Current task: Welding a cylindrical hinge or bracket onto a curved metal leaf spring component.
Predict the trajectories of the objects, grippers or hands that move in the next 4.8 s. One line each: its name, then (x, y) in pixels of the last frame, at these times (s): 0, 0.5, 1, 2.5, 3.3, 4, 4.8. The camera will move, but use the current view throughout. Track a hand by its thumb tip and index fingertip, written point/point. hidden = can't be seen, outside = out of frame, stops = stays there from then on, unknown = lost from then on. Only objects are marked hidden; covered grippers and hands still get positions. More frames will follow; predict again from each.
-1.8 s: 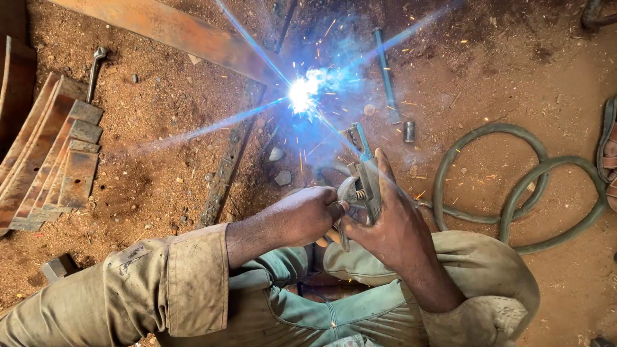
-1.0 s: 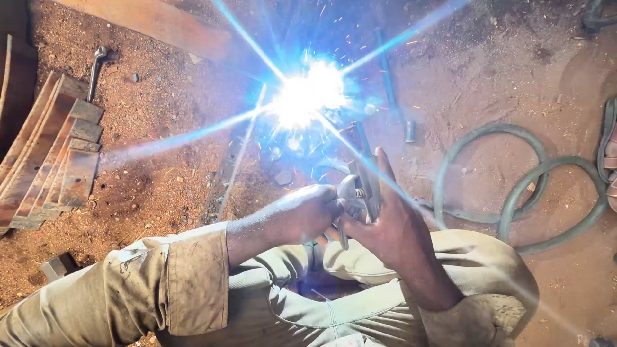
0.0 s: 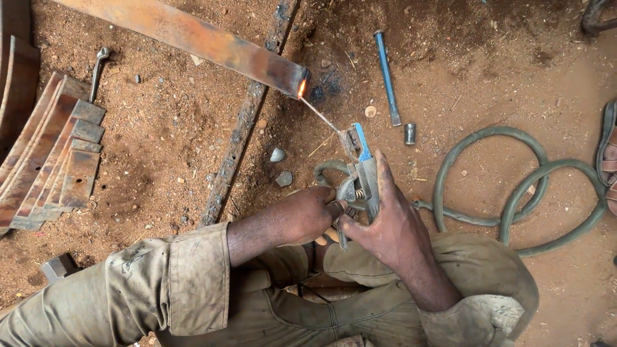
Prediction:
welding electrode holder with rod: (364, 176) (366, 178) (418, 165) (461, 100) stops
blue steel chisel: (388, 78) (388, 78) (388, 78) (388, 78) (388, 78) (383, 75) (366, 49)
long rusty curved leaf spring: (183, 33) (183, 33) (183, 33) (183, 33) (183, 33) (183, 33) outside
left hand: (345, 204)/(336, 215) (345, 205)/(336, 217) (349, 204)/(359, 197) (290, 244)/(285, 212) (312, 248)/(314, 215) (241, 132)/(240, 105) (180, 29)/outside
right hand: (342, 222)/(386, 150) (342, 221)/(383, 149) (374, 217)/(445, 139) (466, 159)/(469, 168) (378, 91)/(391, 87) (377, 89)/(376, 93) (337, 64)/(339, 56)

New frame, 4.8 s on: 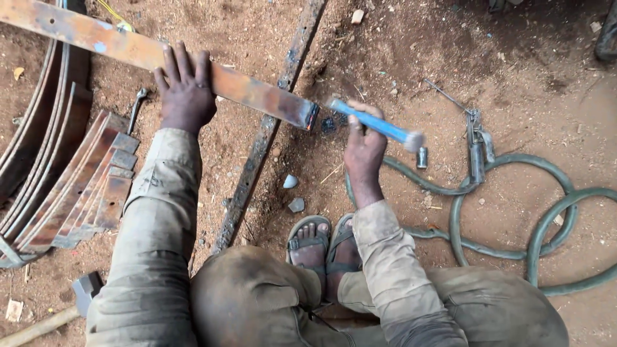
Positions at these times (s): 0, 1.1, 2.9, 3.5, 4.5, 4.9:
blue steel chisel: (374, 122) (362, 127) (320, 117) hidden (339, 146) (340, 148)
long rusty curved leaf spring: (154, 58) (165, 62) (157, 57) (178, 66) (141, 72) (136, 68)
left hand: (201, 77)/(203, 45) (198, 84)/(201, 51) (221, 71)/(217, 43) (239, 91)/(223, 54) (228, 121)/(188, 56) (226, 120)/(187, 56)
right hand: (351, 115)/(354, 107) (340, 117)/(339, 110) (359, 113)/(355, 108) unknown

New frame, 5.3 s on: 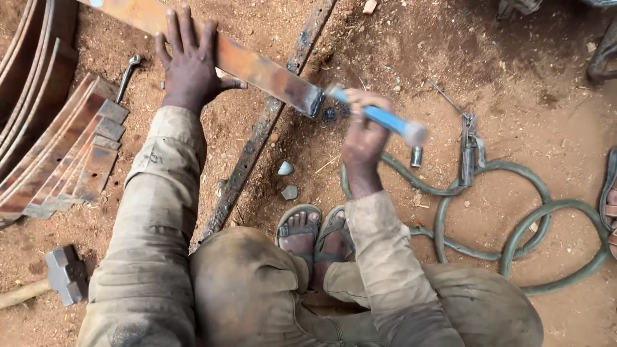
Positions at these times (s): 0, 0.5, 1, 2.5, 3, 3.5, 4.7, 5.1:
blue steel chisel: (376, 113) (381, 115) (379, 117) (372, 116) (373, 115) (368, 126) (362, 118) (359, 131)
long rusty curved leaf spring: (183, 34) (182, 31) (184, 37) (182, 37) (184, 39) (186, 36) (202, 37) (175, 39)
right hand: (355, 100)/(358, 100) (358, 100)/(358, 100) (356, 101)/(358, 101) (356, 107)/(359, 105) (358, 107)/(359, 105) (352, 115)/(356, 114) (349, 114)/(353, 114) (345, 119)/(346, 120)

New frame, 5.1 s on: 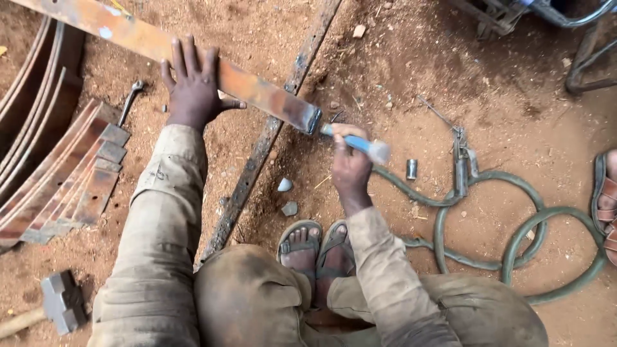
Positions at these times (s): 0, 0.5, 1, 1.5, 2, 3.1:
blue steel chisel: (354, 141) (372, 140) (372, 137) (367, 127) (380, 131) (369, 131)
long rusty curved leaf spring: (175, 54) (199, 58) (207, 58) (187, 50) (199, 57) (187, 51)
right hand: (340, 130)/(341, 130) (349, 128)/(355, 128) (349, 124)/(354, 124) (347, 120)/(351, 119) (353, 120)/(361, 120) (349, 122)/(353, 123)

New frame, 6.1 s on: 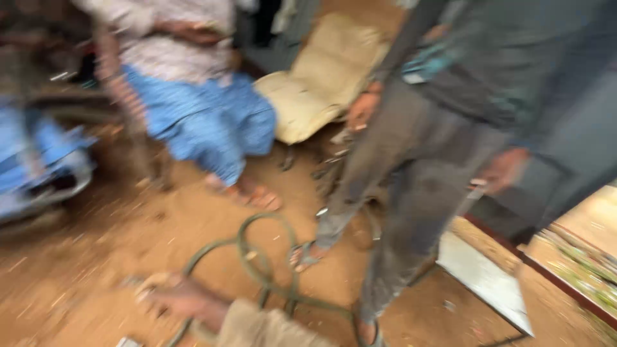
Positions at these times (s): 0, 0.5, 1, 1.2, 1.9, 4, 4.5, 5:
right hand: (150, 291)/(146, 293) outside outside outside outside/(12, 328) outside outside outside

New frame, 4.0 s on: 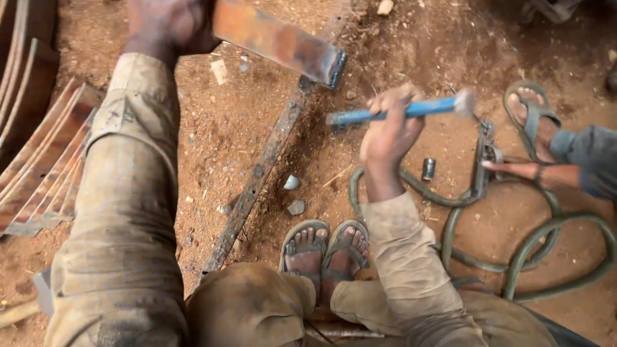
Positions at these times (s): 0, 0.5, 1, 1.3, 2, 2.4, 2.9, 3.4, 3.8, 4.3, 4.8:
welding electrode holder with rod: (484, 159) (484, 159) (484, 159) (484, 159) (484, 159) (484, 159) (484, 159) (484, 159) (484, 159) outside (451, 38)
blue steel chisel: (397, 111) (435, 105) (446, 125) (427, 118) (419, 116) (417, 117) (416, 114) (390, 135) (346, 172) stops
long rusty curved leaf spring: hidden hidden hidden (195, 12) (197, 12) (198, 12) (197, 12) (185, 12) (191, 14) (178, 19) (181, 20)
right hand: (404, 93)/(397, 101) (419, 89)/(422, 95) (409, 103)/(439, 101) (403, 106)/(431, 106) (397, 104)/(422, 105) (395, 106)/(419, 105) (393, 105)/(415, 106) (388, 126)/(392, 124) (515, 37)/(526, 34) (564, 15)/(564, 14) (473, 82)/(489, 45)

